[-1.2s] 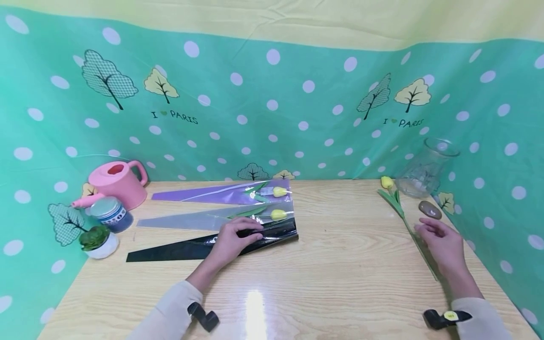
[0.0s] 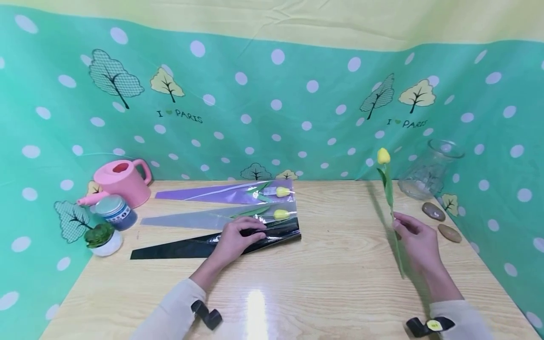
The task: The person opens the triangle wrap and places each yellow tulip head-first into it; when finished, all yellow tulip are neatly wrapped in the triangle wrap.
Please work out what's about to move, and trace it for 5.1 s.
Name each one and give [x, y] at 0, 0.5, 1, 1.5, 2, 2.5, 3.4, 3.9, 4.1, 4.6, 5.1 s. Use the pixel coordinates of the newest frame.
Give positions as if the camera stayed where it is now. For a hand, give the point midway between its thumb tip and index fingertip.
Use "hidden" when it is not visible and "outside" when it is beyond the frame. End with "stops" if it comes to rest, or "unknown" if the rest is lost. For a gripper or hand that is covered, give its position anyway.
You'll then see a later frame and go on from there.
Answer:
yellow tulip with green stem: [392, 210] [379, 197] [369, 199] [348, 208] [330, 220] [329, 237] [327, 237] [323, 232] [318, 231] [305, 230] [294, 230]
right hand: [393, 218] [370, 212] [355, 206] [335, 213] [315, 226] [313, 230] [355, 237] [347, 230] [342, 228] [326, 228] [314, 229]

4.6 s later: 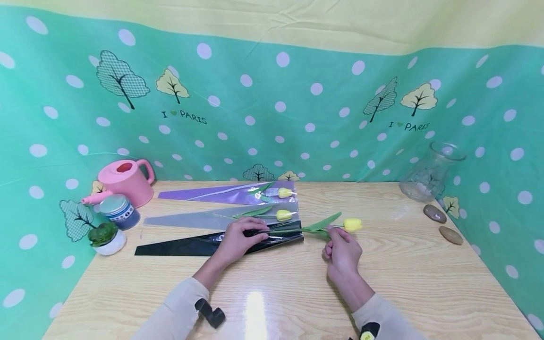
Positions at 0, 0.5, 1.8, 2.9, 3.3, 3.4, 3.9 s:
yellow tulip with green stem: [308, 230] [297, 231] [288, 236] [284, 234] [276, 237] [273, 238] hidden
right hand: [328, 229] [316, 230] [335, 230] [331, 231] [322, 236] [319, 237] unknown

